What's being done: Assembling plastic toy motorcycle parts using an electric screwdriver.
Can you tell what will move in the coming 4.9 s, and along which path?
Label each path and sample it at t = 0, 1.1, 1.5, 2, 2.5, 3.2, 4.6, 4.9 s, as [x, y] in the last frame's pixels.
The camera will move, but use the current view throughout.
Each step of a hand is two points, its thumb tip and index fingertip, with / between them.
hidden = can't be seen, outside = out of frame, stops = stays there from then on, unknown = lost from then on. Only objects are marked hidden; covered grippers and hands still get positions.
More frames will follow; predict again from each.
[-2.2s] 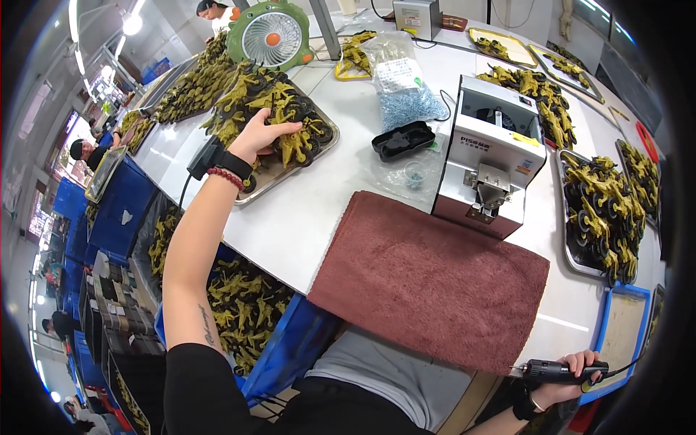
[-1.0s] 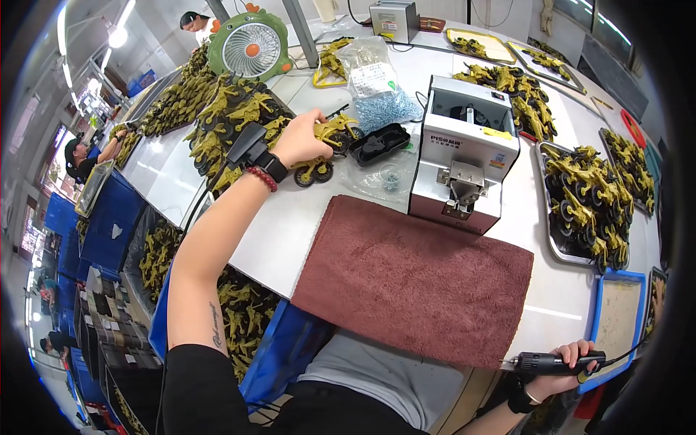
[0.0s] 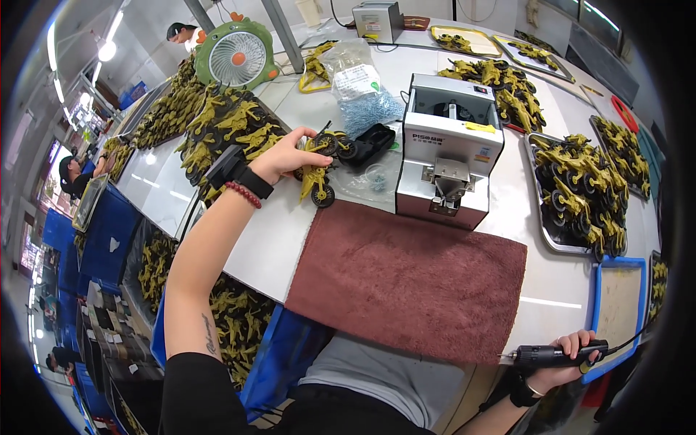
black electric screwdriver: [555, 355] [553, 357] [552, 357] [552, 357] [554, 357] [556, 363] [559, 356] [595, 336]
yellow toy motorcycle: hidden [489, 280] [477, 252] stops
yellow toy motorcycle: [324, 146] [450, 269] [443, 255] [443, 263] [454, 262] [467, 302] stops
yellow toy motorcycle: [314, 181] [433, 314] [420, 284] [366, 230] [379, 283] stops
left hand: [328, 161]/[318, 140] [467, 297]/[471, 271] [441, 264]/[441, 246] [378, 250]/[383, 211] [422, 281]/[455, 250] [402, 262]/[414, 240] [363, 250]/[369, 227] [374, 251]/[375, 234]

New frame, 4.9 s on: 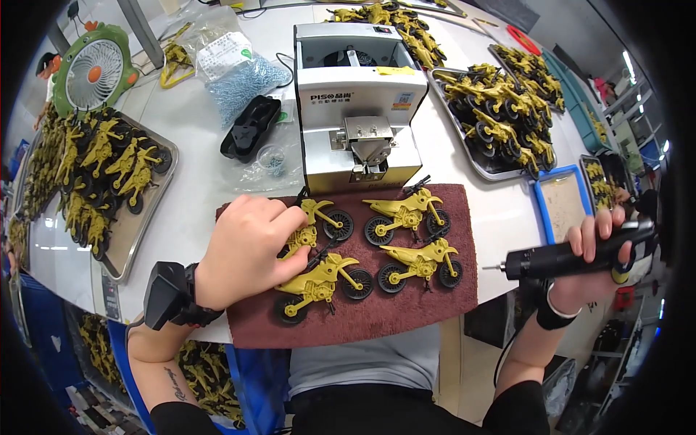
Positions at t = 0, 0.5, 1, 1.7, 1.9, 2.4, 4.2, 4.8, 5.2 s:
black electric screwdriver: [571, 256] [497, 98] [454, 85] [295, 229] [282, 229] [272, 243] [302, 175] [381, 171] [457, 101]
left hand: [296, 249]/[291, 230] [302, 248]/[284, 242] [300, 248]/[279, 237] [305, 247]/[285, 224] stops
right hand: [623, 246]/[614, 215] [604, 32]/outside [503, 7]/outside [324, 232]/[273, 151] [283, 229]/[267, 158] [257, 261]/[273, 179] [302, 126]/[279, 112] [523, 85]/[425, 58] [537, 20]/[499, 19]

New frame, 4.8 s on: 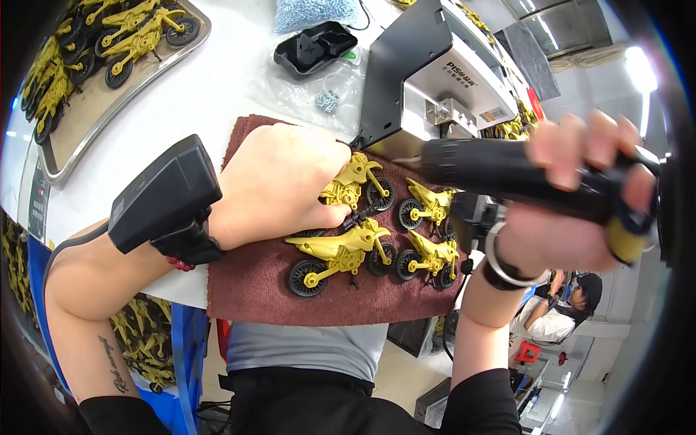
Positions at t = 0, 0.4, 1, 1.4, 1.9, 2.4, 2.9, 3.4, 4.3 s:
black electric screwdriver: [533, 174] [560, 151] [524, 188] [513, 190] [534, 200] [562, 163] [558, 174] [515, 189] [582, 168]
yellow toy motorcycle: [347, 184] [347, 184] [347, 184] [347, 184] [351, 184] [330, 189] stops
right hand: [645, 196]/[622, 152] [631, 152]/[615, 134] [590, 180]/[571, 140] [574, 186]/[549, 146] [608, 259]/[603, 171] [642, 170]/[628, 144] [641, 176]/[620, 130] [581, 216]/[523, 128] [651, 181]/[641, 164]

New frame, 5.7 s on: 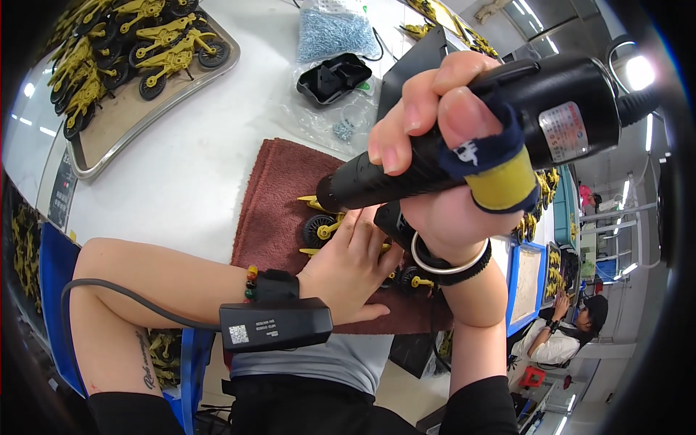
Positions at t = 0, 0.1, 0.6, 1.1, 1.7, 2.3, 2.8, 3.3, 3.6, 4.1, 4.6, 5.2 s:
black electric screwdriver: [473, 136] [472, 135] [555, 189] [555, 168] [542, 248] [499, 294] [483, 297] [472, 340] [478, 322] [480, 313] [477, 324] [473, 323]
left hand: [386, 305]/[386, 241] [382, 306]/[388, 241] [388, 304]/[413, 239] [362, 337]/[374, 316] [352, 335]/[358, 311] [354, 329]/[362, 309] [356, 328]/[364, 305] [355, 331]/[355, 304] [356, 333]/[355, 302] [351, 329]/[340, 311] [355, 330]/[350, 302] [355, 331]/[350, 302]
right hand: [446, 106]/[430, 72] [434, 106]/[422, 73] [642, 191]/[629, 147] [607, 155]/[589, 140] [625, 266]/[609, 226] [547, 349]/[546, 282] [513, 360]/[521, 292] [457, 417]/[464, 395] [469, 407]/[465, 387] [473, 389]/[476, 364] [454, 409]/[471, 379] [457, 409]/[466, 382]

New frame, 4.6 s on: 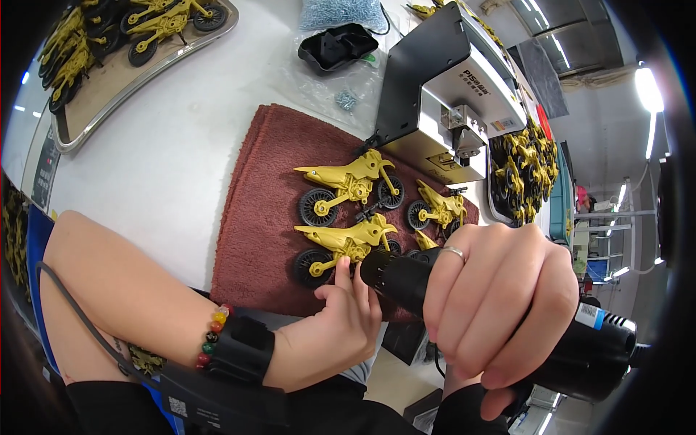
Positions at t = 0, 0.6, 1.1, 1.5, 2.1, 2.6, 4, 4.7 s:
black electric screwdriver: [500, 315] [497, 314] [506, 309] [571, 187] [562, 194] [528, 243] [549, 253] [515, 289]
left hand: [352, 317]/[348, 286] [352, 318]/[348, 286] [352, 316]/[350, 285] [344, 310]/[353, 284] [350, 299]/[355, 263] [344, 299]/[352, 261] [340, 295]/[349, 261] [344, 293]/[353, 261]
right hand: [472, 410]/[495, 377] [478, 411]/[488, 381] [486, 401]/[512, 368] [654, 197]/[641, 169] [640, 205]/[626, 170] [579, 287]/[564, 221] [623, 285]/[618, 243] [559, 339]/[564, 294]

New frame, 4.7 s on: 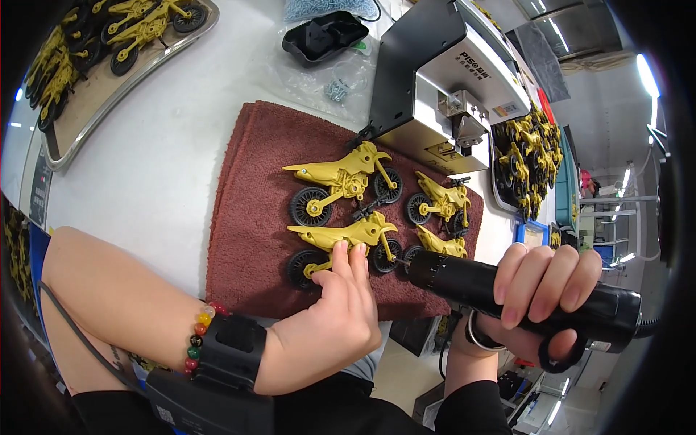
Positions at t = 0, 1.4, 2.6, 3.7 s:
black electric screwdriver: [522, 294] [577, 144] [483, 383] [543, 228]
left hand: [343, 294]/[351, 261] [376, 323]/[387, 288] [378, 279]/[389, 240] [365, 287]/[390, 248]
right hand: [567, 349]/[574, 298] [631, 136]/[614, 114] outside/[506, 389] [650, 246]/[633, 183]

